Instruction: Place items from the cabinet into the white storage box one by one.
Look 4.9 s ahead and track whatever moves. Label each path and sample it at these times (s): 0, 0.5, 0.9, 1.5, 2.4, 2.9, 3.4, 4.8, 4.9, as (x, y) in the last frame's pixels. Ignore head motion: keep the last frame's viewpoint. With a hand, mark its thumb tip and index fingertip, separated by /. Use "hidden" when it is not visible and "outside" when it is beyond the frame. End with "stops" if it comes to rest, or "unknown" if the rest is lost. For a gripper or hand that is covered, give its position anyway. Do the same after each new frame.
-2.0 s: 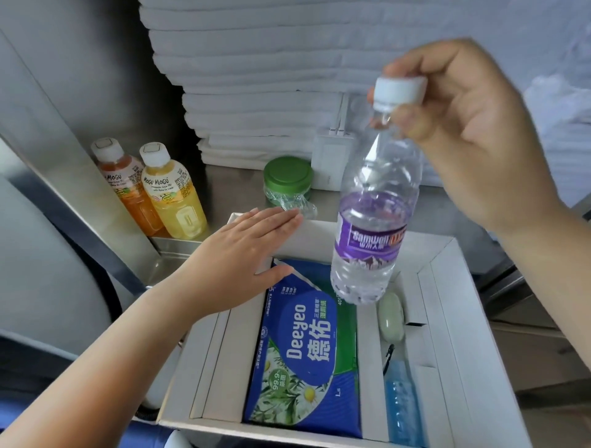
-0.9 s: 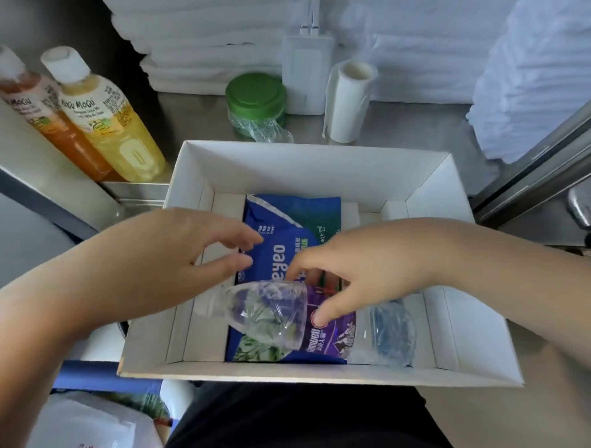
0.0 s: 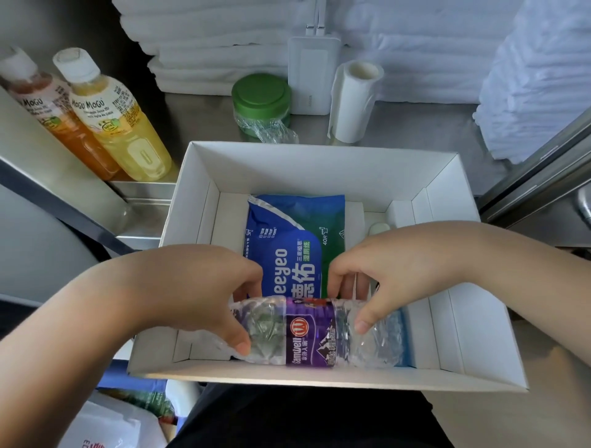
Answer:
clear water bottle with purple label: (307, 333) (305, 333) (305, 332) (305, 331) (282, 325) stops
yellow Mogu Mogu drink bottle: (118, 123) (118, 123) (118, 123) (118, 123) (118, 123) (104, 110) (121, 50) (223, 223) (221, 224)
left hand: (255, 351)/(258, 304) (256, 353)/(262, 305) (265, 352)/(295, 238) (279, 336)/(290, 230) (113, 95)/(111, 45) (73, 62)/(84, 21) outside (239, 160)/(242, 130) (251, 173)/(243, 133)
right hand: (346, 334)/(322, 300) (347, 335)/(324, 299) (324, 293)/(286, 246) (322, 265)/(291, 233) (265, 154)/(242, 142) (264, 155)/(243, 151) (274, 129)/(249, 118) (265, 205)/(234, 154) (265, 207)/(238, 154)

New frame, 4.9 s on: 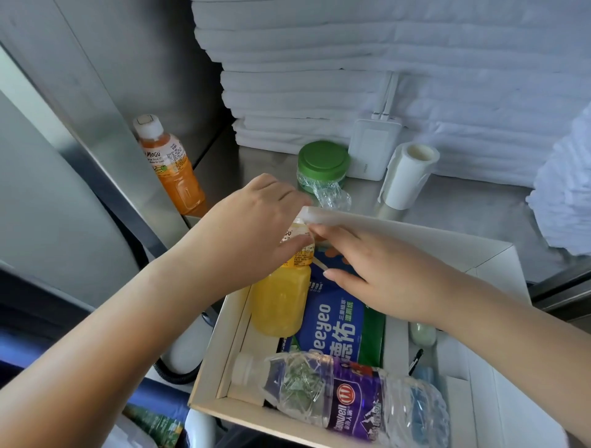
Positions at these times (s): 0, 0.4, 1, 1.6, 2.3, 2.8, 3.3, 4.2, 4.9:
yellow Mogu Mogu drink bottle: (284, 277) (288, 287) (278, 296) (276, 307) (275, 272) (272, 272) (269, 270) (270, 300) (270, 300)
orange Mogu Mogu drink bottle: (172, 168) (172, 168) (172, 168) (172, 168) (172, 168) (172, 168) (172, 168) (179, 182) (237, 146)
left hand: (317, 237)/(311, 199) (322, 276)/(322, 206) (313, 278)/(316, 202) (318, 294)/(310, 246) (317, 324)/(324, 287) (314, 317)/(323, 282) (309, 312)/(319, 257) (174, 146)/(183, 130) (218, 114)/(235, 86)
right hand: (322, 267)/(304, 216) (304, 278)/(304, 229) (301, 292)/(298, 243) (314, 303)/(291, 264) (322, 274)/(301, 253) (304, 257)/(282, 251) (304, 262)/(278, 250) (320, 217)/(299, 216) (317, 214)/(295, 205)

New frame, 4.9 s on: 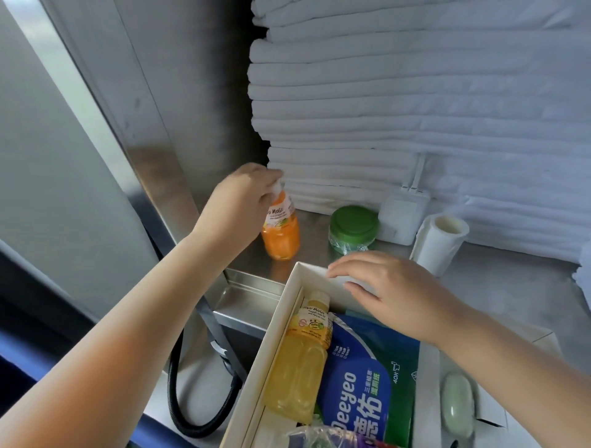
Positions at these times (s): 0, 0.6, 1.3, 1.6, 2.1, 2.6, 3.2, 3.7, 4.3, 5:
orange Mogu Mogu drink bottle: (279, 222) (334, 285) (347, 361) (349, 363) (352, 364) (350, 370) (350, 370) (350, 369) (349, 369) (354, 373)
left hand: (265, 188)/(280, 166) (342, 219)/(348, 198) (353, 292)/(356, 284) (362, 297)/(360, 285) (365, 398)/(374, 317) (370, 414)/(383, 307) (359, 445)/(381, 303) (373, 432)/(369, 294) (367, 418)/(371, 296) (414, 252)/(419, 218)
right hand: (345, 281)/(325, 271) (339, 290)/(347, 214) (340, 367)/(344, 275) (346, 364)/(351, 275) (353, 392)/(352, 286) (354, 389)/(388, 341) (356, 390)/(379, 333) (369, 401)/(358, 323) (390, 377)/(358, 335) (452, 254)/(438, 244)

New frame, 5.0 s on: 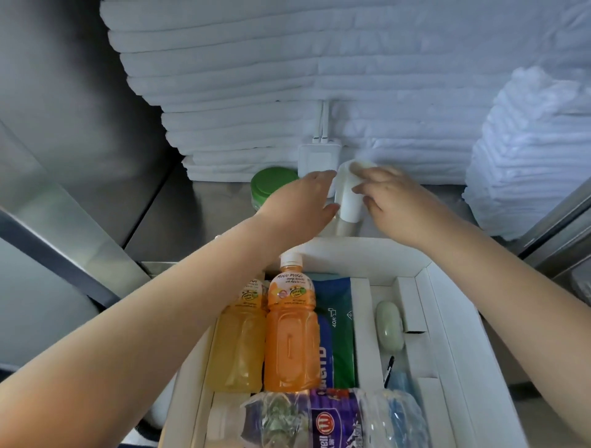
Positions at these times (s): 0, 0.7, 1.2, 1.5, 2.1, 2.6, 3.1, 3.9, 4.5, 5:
white paper roll: (352, 192) (356, 192) (355, 192) (355, 192) (355, 187) (389, 183) (428, 311) (452, 406) (451, 409) (444, 412)
left hand: (333, 200)/(333, 166) (328, 174)/(343, 147) (337, 175)/(347, 164) (341, 173)/(351, 166) (352, 172)/(352, 170) (391, 165)/(394, 152) (422, 274)/(419, 269) (431, 352)/(425, 342) (435, 376)/(429, 350) (423, 377)/(419, 358)
right hand: (367, 196)/(355, 189) (368, 194)/(351, 185) (370, 192)/(356, 191) (372, 192)/(358, 193) (377, 186)/(355, 181) (408, 166)/(415, 156) (417, 272)/(409, 262) (431, 374)/(411, 351) (456, 440)/(441, 426) (443, 428)/(433, 426)

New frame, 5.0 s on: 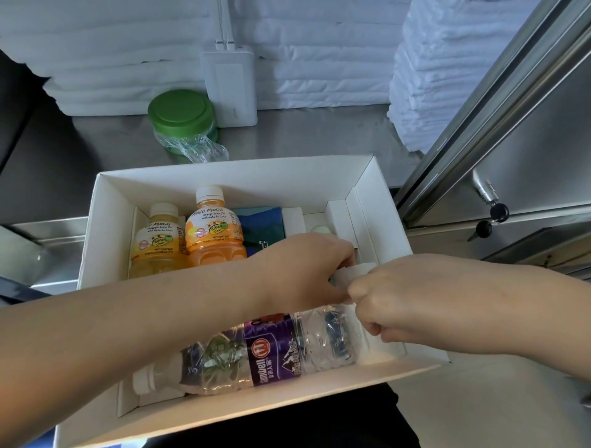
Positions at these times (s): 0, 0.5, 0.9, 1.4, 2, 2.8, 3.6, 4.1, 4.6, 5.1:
white paper roll: (373, 312) (374, 310) (360, 286) stops
white power bank with cable loop: (230, 88) (230, 88) (230, 88) (230, 88) (232, 93) (234, 98) (237, 105) (244, 112) (243, 111) (236, 104)
left hand: (353, 286)/(350, 271) (343, 258)/(348, 236) (214, 117)/(217, 99) (206, 133)/(178, 84) (208, 130)/(180, 93) (211, 137)/(184, 104) (220, 116)/(202, 56) (225, 128)/(225, 66) (222, 121)/(223, 68) (219, 106)/(218, 56)
right hand: (371, 325)/(363, 326) (353, 307)/(352, 302) (269, 139)/(260, 121) (238, 98)/(233, 54) (245, 95)/(223, 50) (225, 95)/(225, 60) (223, 77)/(230, 65) (233, 72)/(243, 13) (249, 93)/(246, 61) (249, 86)/(241, 57)

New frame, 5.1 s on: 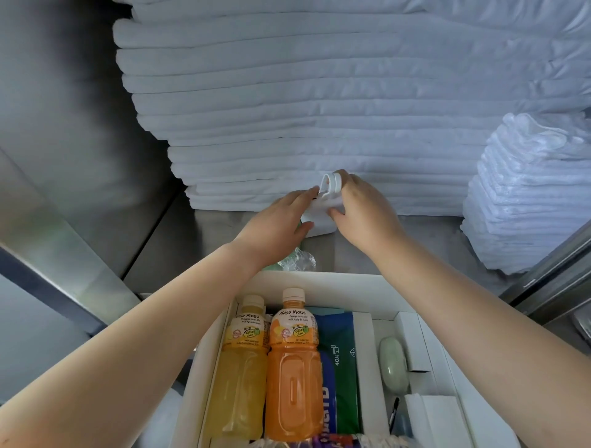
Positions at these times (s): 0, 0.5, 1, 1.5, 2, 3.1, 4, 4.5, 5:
white power bank with cable loop: (320, 212) (338, 205) (386, 288) (408, 350) (400, 359) (377, 360) (383, 361) (380, 361) (379, 353)
left hand: (309, 219)/(315, 183) (330, 211)/(322, 190) (378, 306)/(371, 287) (375, 350)/(380, 348) (368, 352)/(369, 347) (375, 395)/(357, 369) (376, 398)/(394, 337) (365, 404)/(412, 326) (363, 375)/(415, 367)
right hand: (335, 205)/(332, 184) (350, 213)/(352, 197) (396, 311)/(396, 282) (417, 417)/(374, 313) (426, 431)/(379, 349) (376, 433)/(369, 349) (380, 425)/(383, 344) (421, 387)/(399, 366) (431, 346)/(411, 336)

